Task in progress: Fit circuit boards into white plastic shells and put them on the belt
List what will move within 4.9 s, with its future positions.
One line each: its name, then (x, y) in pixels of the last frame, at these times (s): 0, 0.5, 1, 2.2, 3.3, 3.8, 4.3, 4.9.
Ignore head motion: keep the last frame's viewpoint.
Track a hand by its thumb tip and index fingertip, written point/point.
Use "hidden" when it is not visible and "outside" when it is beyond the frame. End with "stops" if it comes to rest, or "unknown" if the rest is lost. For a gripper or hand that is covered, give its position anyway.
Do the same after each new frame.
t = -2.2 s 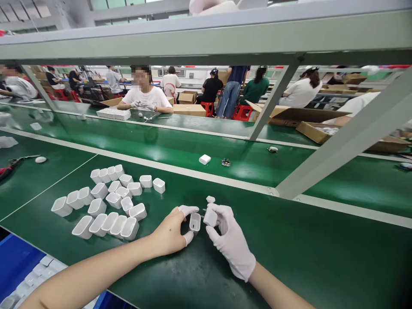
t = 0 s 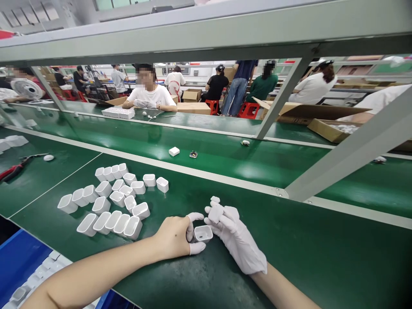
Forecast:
white plastic shell: (203, 233) (201, 227) (203, 231) (203, 234) (201, 246) (204, 251) (201, 240) (201, 243)
circuit board with white cover: (216, 214) (223, 211) (210, 223) (206, 231) hidden hidden hidden hidden
left hand: (200, 247)/(204, 219) (199, 240)/(192, 233) (201, 246)/(202, 226) (202, 244)/(206, 223) (202, 260)/(205, 245) (204, 260)/(206, 247) (207, 262)/(205, 234) (207, 265)/(204, 235)
right hand: (216, 212)/(212, 203) (227, 206)/(220, 207) (208, 229)/(210, 210) (199, 233)/(198, 217) (199, 250)/(197, 243) (202, 250)/(199, 249) (202, 243)/(202, 242) (202, 245)/(199, 245)

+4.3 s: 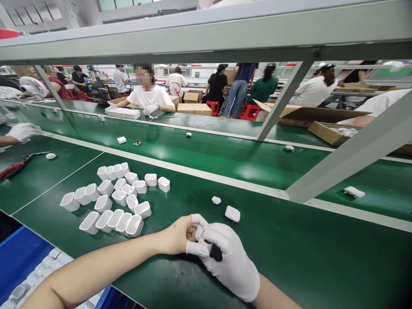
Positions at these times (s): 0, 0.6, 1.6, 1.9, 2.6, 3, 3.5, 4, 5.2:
white plastic shell: (203, 239) (202, 245) (211, 243) (206, 248) (221, 245) (209, 249) (222, 251) (208, 229) (219, 253)
left hand: (209, 260)/(207, 234) (209, 264)/(206, 234) (212, 265)/(208, 232) (209, 279)/(207, 242) (212, 245)/(212, 230) (207, 234)/(207, 247) (204, 223)/(211, 245) (206, 236)/(198, 216) (195, 268)/(202, 259)
right hand: (204, 242)/(204, 241) (205, 244)/(201, 244) (210, 240)/(205, 236) (206, 250)/(202, 253) (204, 239)/(210, 225) (208, 236)/(196, 215) (222, 231)/(202, 218) (208, 227)/(201, 212) (210, 253)/(219, 243)

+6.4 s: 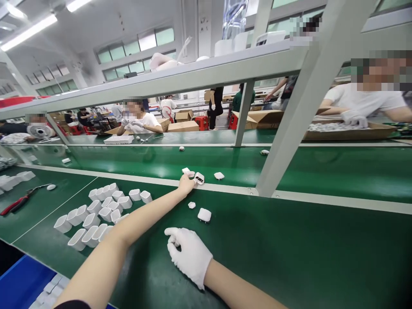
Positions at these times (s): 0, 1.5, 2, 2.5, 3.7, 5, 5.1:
white plastic shell: (199, 179) (100, 163) stops
white plastic shell: (146, 197) (146, 197) (148, 197) (177, 213) (180, 222) stops
circuit board with white cover: (204, 215) hidden (194, 207) (192, 210) (188, 215) (185, 215) (185, 216)
circuit board with white cover: (219, 176) (189, 179) (171, 194) stops
left hand: (199, 175)/(197, 173) (190, 182)/(187, 179) (145, 199)/(150, 196) (179, 220)/(181, 211) (176, 234)/(178, 214) stops
right hand: (174, 243)/(164, 235) (191, 220)/(188, 206) (188, 205)/(190, 199) (191, 205)/(192, 200) (187, 205)/(186, 204) (178, 215)/(186, 203) (177, 217)/(185, 205)

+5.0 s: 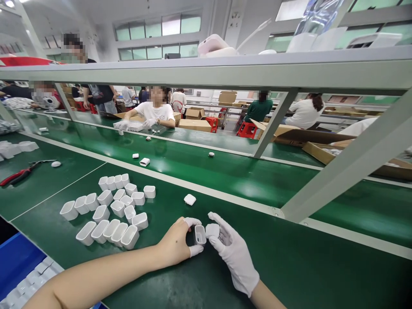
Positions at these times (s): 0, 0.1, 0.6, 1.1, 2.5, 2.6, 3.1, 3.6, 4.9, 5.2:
white plastic shell: (200, 235) (201, 236) (204, 244) (204, 244) (207, 243) (206, 245) (207, 260) (200, 264) (199, 256) (202, 261)
circuit board with white cover: (212, 231) (212, 232) (207, 242) (206, 243) (207, 242) (206, 241) hidden hidden hidden hidden
left hand: (198, 248)/(201, 227) (199, 248)/(202, 226) (204, 258)/(210, 234) (203, 258)/(208, 238) (206, 258)/(211, 232) (206, 258)/(209, 231) (206, 265)/(211, 246) (201, 280)/(209, 253) (195, 292)/(213, 233) (200, 280)/(211, 228)
right hand: (210, 233)/(212, 216) (208, 235)/(212, 219) (205, 247)/(204, 226) (203, 247)/(201, 225) (204, 245)/(207, 225) (202, 257)/(210, 225) (204, 252)/(202, 247) (200, 254)/(198, 253) unknown

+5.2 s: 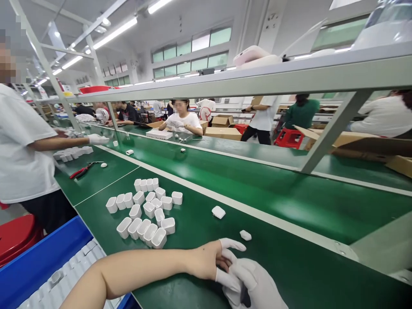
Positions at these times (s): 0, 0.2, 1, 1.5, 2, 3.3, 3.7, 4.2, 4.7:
white plastic shell: (237, 288) (233, 277) (233, 275) (233, 281) (230, 274) (237, 265) (233, 258) (231, 258) (229, 265)
left hand: outside/(244, 251) (238, 284)/(241, 245) (242, 288)/(246, 260) (243, 294)/(246, 267) (239, 287)/(245, 257) (244, 286)/(240, 252) (242, 267)/(240, 250) (240, 267)/(242, 250) (243, 274)/(249, 272)
right hand: (232, 278)/(230, 276) (234, 274)/(233, 260) (236, 275)/(235, 267) (237, 280)/(239, 279) (235, 276)/(235, 270) (256, 256)/(232, 287) (256, 260)/(231, 287) (236, 268)/(229, 265) (238, 273)/(230, 268)

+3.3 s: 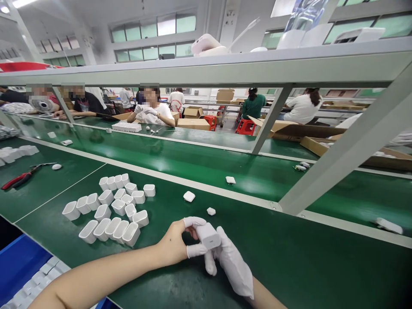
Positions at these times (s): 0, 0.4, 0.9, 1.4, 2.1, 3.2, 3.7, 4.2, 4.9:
white plastic shell: (208, 236) (205, 231) (203, 231) (202, 237) (203, 232) (203, 173) (179, 175) stops
circuit board with white cover: (389, 226) (389, 226) (389, 226) (389, 226) (389, 226) (389, 226) (389, 226) (340, 193) (284, 209)
left hand: (207, 250)/(204, 224) (204, 235)/(204, 223) (203, 236)/(206, 222) (205, 240)/(211, 238) (194, 244)/(213, 229) (214, 172)/(212, 162) (262, 184)/(266, 171) (272, 196)/(266, 188) (193, 199)/(194, 194)
right hand: (216, 224)/(199, 254) (216, 227)/(198, 254) (202, 238)/(198, 237) (204, 241)/(198, 239) (208, 224)/(199, 225) unknown

